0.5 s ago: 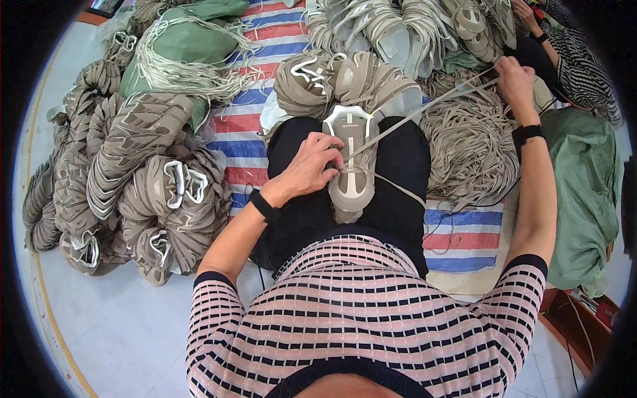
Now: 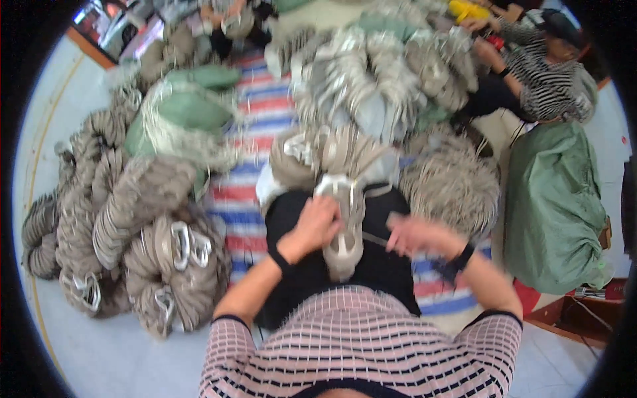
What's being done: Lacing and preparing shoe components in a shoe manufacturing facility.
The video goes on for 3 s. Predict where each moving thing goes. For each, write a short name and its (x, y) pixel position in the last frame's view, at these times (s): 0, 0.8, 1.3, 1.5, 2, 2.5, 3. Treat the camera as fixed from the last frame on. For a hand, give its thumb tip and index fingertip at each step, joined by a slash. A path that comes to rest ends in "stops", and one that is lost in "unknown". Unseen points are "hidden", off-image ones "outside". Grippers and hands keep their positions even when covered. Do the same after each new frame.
beige shoe upper with white lining: (342, 229) (341, 225) (337, 225) (337, 225) (331, 225) stops
flat beige shoelace: (370, 238) (387, 229) (354, 235) (351, 235) (360, 242) (343, 234) (344, 227)
left hand: (337, 225)/(332, 219) (328, 201)/(327, 197) (205, 221)/(207, 220) (213, 234)/(210, 233) (329, 212)/(326, 209) (333, 223)/(332, 219) (334, 224)/(336, 223)
right hand: (398, 223)/(390, 235) (489, 231)/(495, 222) (519, 309)/(519, 307) (512, 315)/(511, 314) (415, 201)/(415, 205) (354, 237)/(357, 239) (349, 232)/(353, 236)

